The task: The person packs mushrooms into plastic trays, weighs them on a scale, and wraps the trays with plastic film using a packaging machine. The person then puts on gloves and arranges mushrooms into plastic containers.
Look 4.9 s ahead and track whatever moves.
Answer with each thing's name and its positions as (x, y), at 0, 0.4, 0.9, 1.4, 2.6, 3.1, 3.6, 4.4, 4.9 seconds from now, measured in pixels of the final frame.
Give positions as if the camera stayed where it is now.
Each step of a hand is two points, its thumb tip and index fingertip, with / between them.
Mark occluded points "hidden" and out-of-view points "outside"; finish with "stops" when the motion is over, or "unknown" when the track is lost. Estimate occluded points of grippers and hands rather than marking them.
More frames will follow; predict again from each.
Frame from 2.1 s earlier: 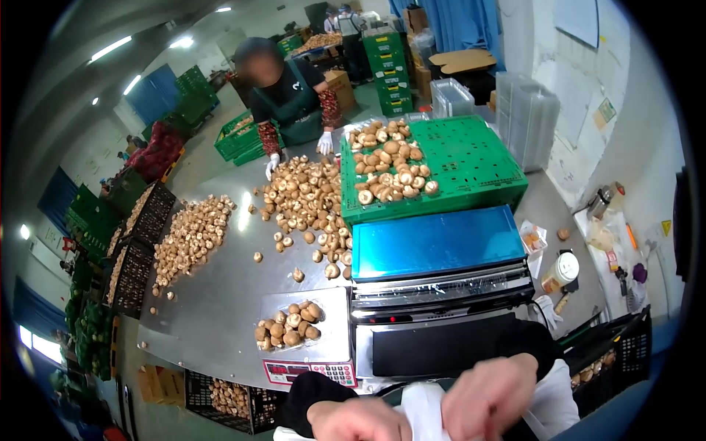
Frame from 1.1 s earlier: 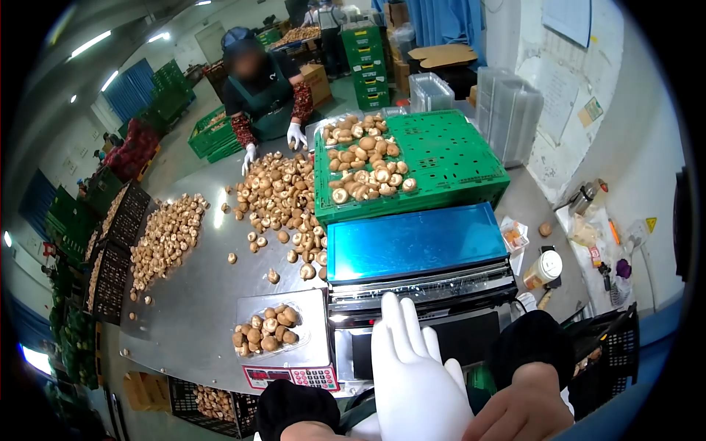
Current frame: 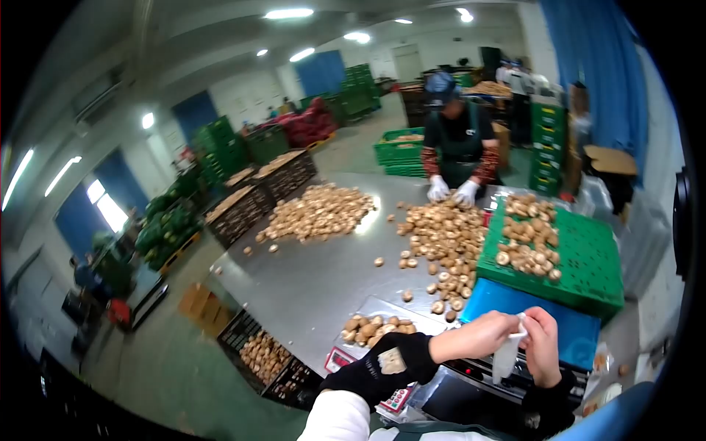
white latex glove: (507, 353) (490, 318) (488, 327) (489, 359) (454, 344) (470, 322) (477, 320) (480, 304) (488, 300)
left hand: (506, 334)/(513, 332) (496, 346)/(502, 338) (491, 328)/(499, 322) (480, 354)/(470, 348) (475, 357)/(471, 347) (472, 345)/(467, 340) (482, 347)/(482, 340) (479, 327)/(475, 322) (494, 337)/(489, 345)
right hand: (526, 317)/(522, 320) (480, 340)/(482, 339) (493, 339)/(495, 340) (489, 340)/(493, 343) (477, 351)/(468, 358) (470, 331)/(464, 316) (479, 320)/(473, 313) (486, 279)/(458, 274) (488, 277)/(457, 275)

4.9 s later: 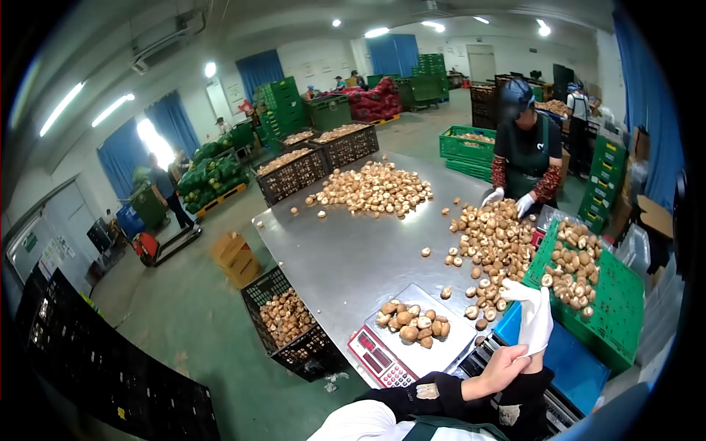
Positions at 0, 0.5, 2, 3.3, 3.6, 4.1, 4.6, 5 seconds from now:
white latex glove: (534, 316) (523, 333) (533, 334) (551, 324) (555, 325) (541, 328) (474, 403) (542, 372)
left hand: (528, 355)/(520, 362) (529, 366)/(518, 370) (524, 357)/(513, 354) (521, 341)/(525, 328) (533, 346)/(529, 344) (527, 345)/(523, 332) (531, 388)/(527, 380) (533, 377)/(536, 366)
right hand: (540, 294)/(512, 284) (524, 308)/(502, 302) (544, 310)/(525, 296) (572, 305)/(561, 282) (577, 305)/(566, 283) (589, 314)/(538, 281) (540, 355)/(463, 366) (573, 345)/(554, 355)

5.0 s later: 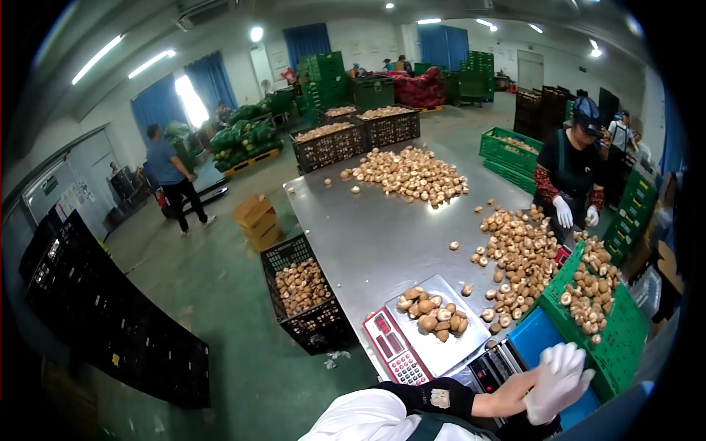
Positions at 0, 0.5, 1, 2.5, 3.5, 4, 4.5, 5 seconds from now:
white latex glove: (556, 383) (577, 358) hidden hidden hidden hidden hidden hidden
left hand: (542, 389)/(546, 378) (551, 388)/(556, 375) (536, 420)/(546, 416) (545, 395)/(535, 409) (527, 405)/(533, 410) (533, 426)/(534, 435) (469, 426)/(475, 424) (461, 424)/(467, 414)
right hand: (588, 362)/(570, 368) (611, 351)/(604, 308) (596, 354)/(595, 329) (550, 412)/(551, 406) (562, 424)/(552, 402) (537, 430)/(522, 420) unknown

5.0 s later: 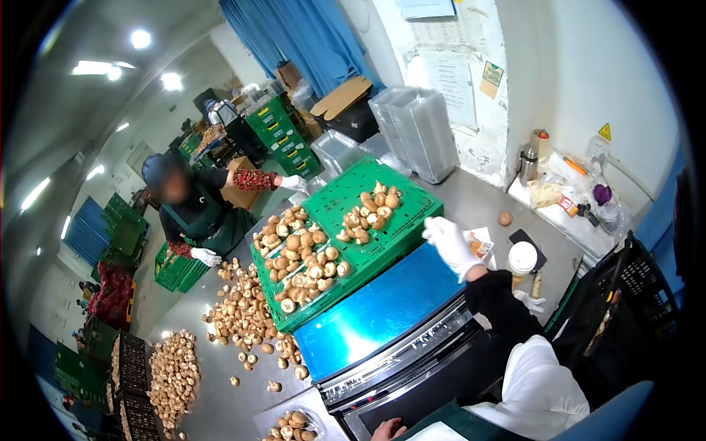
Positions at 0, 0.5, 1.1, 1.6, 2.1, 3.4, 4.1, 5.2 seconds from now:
round brown mushroom: hidden (383, 214) (341, 300) outside hidden hidden hidden hidden
brown mushroom with stem: hidden hidden hidden hidden hidden hidden (247, 350) (388, 357)
small pale mushroom: hidden hidden hidden hidden hidden hidden (251, 360) (376, 376)
left hand: (402, 428)/(394, 417) (404, 421)/(398, 414) (396, 414)/(392, 404) outside/(327, 430) outside (254, 347)/(249, 343) (239, 342)/(251, 335) (387, 343)/(403, 348)
right hand: (427, 221)/(426, 235) (374, 229)/(383, 217) (344, 312)/(335, 290) outside outside (392, 405)/(407, 416) (396, 410)/(406, 414) (408, 354)/(405, 349)

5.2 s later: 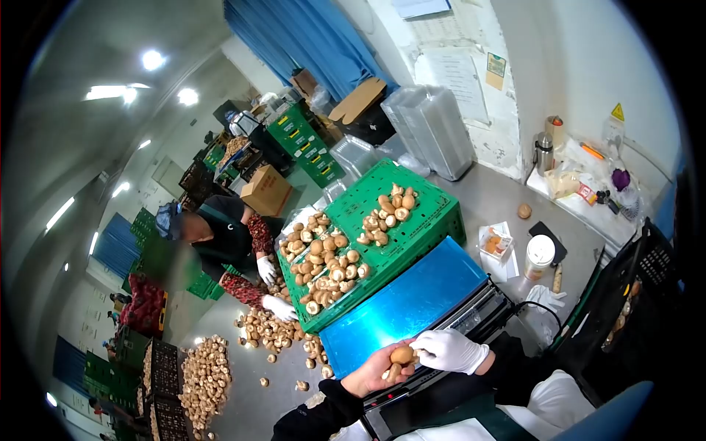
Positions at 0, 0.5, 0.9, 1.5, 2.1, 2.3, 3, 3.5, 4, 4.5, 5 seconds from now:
white latex glove: (544, 302) (544, 302) (544, 302) (544, 302) (544, 302) (548, 299) (540, 262) (402, 389) (392, 407) (392, 415) (377, 414)
brown mushroom with stem: (403, 355) (402, 321) (386, 210) (389, 219) (389, 219) (389, 219) (389, 219) hidden hidden hidden hidden
small pale mushroom: (392, 374) (392, 340) (343, 344) (291, 344) hidden hidden hidden hidden hidden hidden hidden
left hand: (402, 342)/(418, 346) (403, 308)/(410, 306) (398, 226)/(389, 205) (282, 331)/(286, 331) (267, 363)/(274, 361) (318, 379)/(327, 371) (407, 428)/(406, 422) (397, 404)/(395, 401) (381, 418)/(381, 412) (372, 429)/(377, 424) (362, 428)/(362, 417)
right hand: (420, 352)/(418, 347) (453, 359)/(448, 363) (483, 389)/(478, 393) (482, 395)/(477, 399) (507, 372)/(509, 375) (534, 298)/(534, 300) (545, 270)/(542, 271) (401, 400)/(398, 395) (387, 423)/(389, 426) (374, 427)/(374, 431) (361, 429)/(356, 417)

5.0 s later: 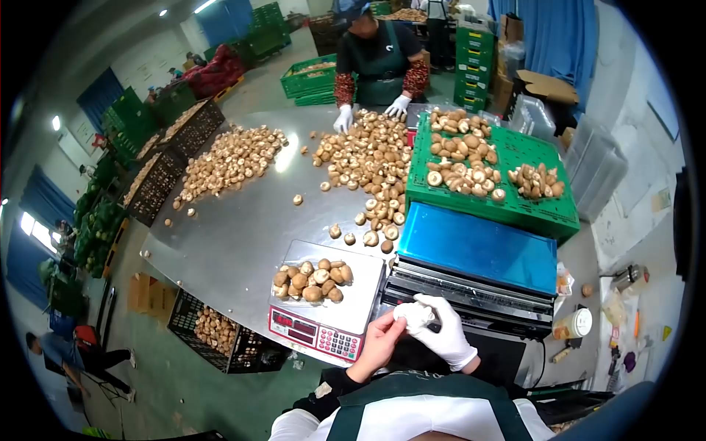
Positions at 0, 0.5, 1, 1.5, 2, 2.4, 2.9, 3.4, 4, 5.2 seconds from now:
white latex glove: (414, 316) (438, 314) (459, 301) (465, 298) (438, 324) (403, 318) (420, 327) (417, 318) (384, 318) (453, 267)
left hand: (402, 320)/(409, 308) (398, 316)/(392, 293) (390, 328)/(387, 313) (379, 331)/(381, 325) (407, 344)/(404, 351) (384, 315)/(390, 333) (401, 334)/(399, 335) (398, 340)/(391, 338) (362, 348)/(368, 346) (423, 284)/(425, 265)
right hand: (414, 321)/(418, 305) (442, 304)/(435, 302) (472, 295)/(473, 301) (497, 287)/(498, 294) (466, 309)/(466, 312) (445, 309)/(452, 287) (415, 331)/(410, 331) (400, 325)/(397, 324) (383, 344)/(383, 345) (476, 263)/(465, 273)

